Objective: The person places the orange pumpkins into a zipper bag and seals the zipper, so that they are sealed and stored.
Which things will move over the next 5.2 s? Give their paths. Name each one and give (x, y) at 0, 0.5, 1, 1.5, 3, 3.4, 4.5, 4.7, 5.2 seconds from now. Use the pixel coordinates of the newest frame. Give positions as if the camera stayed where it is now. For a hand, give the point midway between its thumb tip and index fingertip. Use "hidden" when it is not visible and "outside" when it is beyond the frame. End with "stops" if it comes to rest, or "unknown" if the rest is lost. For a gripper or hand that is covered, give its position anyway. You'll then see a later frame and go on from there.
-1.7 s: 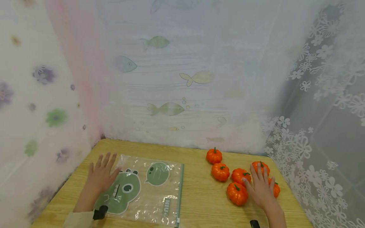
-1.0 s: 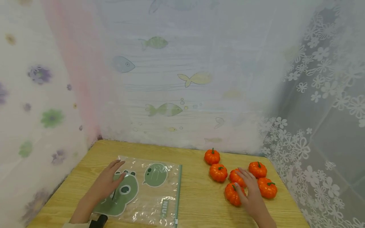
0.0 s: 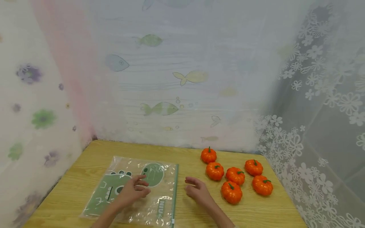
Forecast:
clear zipper bag with green cartoon print: (135, 191) (135, 191) (136, 191) (137, 190) (140, 190) (144, 188) (155, 181) (155, 182) (155, 185)
left hand: (147, 183) (163, 189) (173, 192) (174, 191) (169, 178) (159, 173) (141, 163) (140, 164) (144, 165)
right hand: (184, 181) (181, 173) (176, 176) (174, 178) (174, 176) (180, 176) (194, 165) (194, 167) (189, 169)

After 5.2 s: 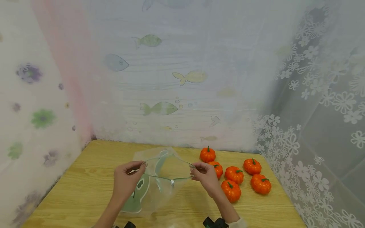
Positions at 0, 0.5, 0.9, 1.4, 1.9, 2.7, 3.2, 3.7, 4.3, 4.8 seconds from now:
left hand: (144, 164) (146, 161) (141, 157) (141, 157) (146, 157) (149, 160) (147, 160) stops
right hand: (189, 168) (189, 168) (193, 164) (191, 162) (189, 162) (208, 179) (221, 183) (236, 183) (232, 191) (233, 191)

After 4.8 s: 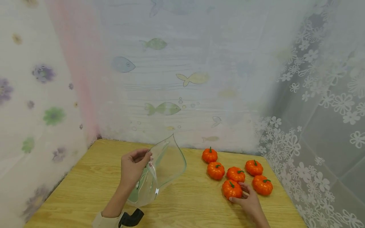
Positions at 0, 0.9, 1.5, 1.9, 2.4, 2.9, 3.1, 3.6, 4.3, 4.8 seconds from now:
small orange pumpkin: (232, 190) (229, 191) (223, 189) (215, 191) (207, 192) (202, 189) (199, 188) (191, 179) (174, 167) (170, 163)
right hand: (232, 188) (229, 190) (224, 188) (216, 190) (209, 192) (204, 189) (202, 187) (195, 177) (178, 168) (173, 163)

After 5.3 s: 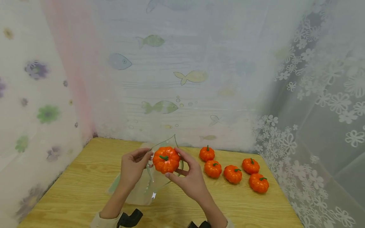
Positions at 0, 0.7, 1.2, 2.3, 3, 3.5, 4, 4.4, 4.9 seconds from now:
clear zipper bag with green cartoon print: (145, 177) (146, 178) (145, 177) (150, 173) stops
small orange pumpkin: (166, 160) (167, 160) (167, 161) (140, 175) stops
right hand: (168, 160) (169, 160) (169, 160) (172, 156) (197, 165) (204, 172) (214, 170) (215, 168) (214, 166)

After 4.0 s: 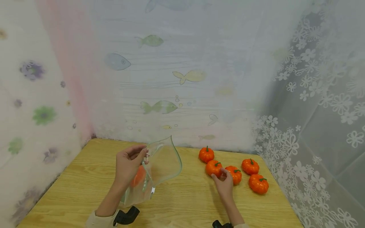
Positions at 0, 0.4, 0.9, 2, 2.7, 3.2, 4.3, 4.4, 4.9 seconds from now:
small orange pumpkin: (214, 168) (214, 168) (213, 169) (214, 172) (213, 173) (211, 173) (200, 172) (200, 173) (195, 173)
right hand: (214, 171) (215, 168) (213, 167) (212, 170) (212, 170) (210, 171) (200, 170) (199, 170) (196, 170)

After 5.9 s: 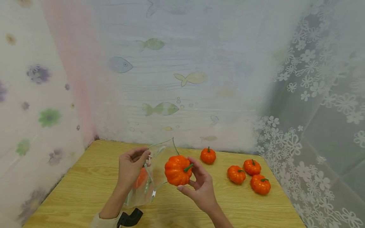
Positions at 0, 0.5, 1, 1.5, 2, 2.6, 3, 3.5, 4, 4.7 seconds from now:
small orange pumpkin: (178, 170) (172, 166) (166, 165) (166, 167) (166, 168) (167, 168) (166, 169) (150, 182) stops
right hand: (181, 171) (175, 166) (169, 163) (168, 163) (167, 164) (167, 165) (167, 165) (165, 162) (179, 163) (201, 173)

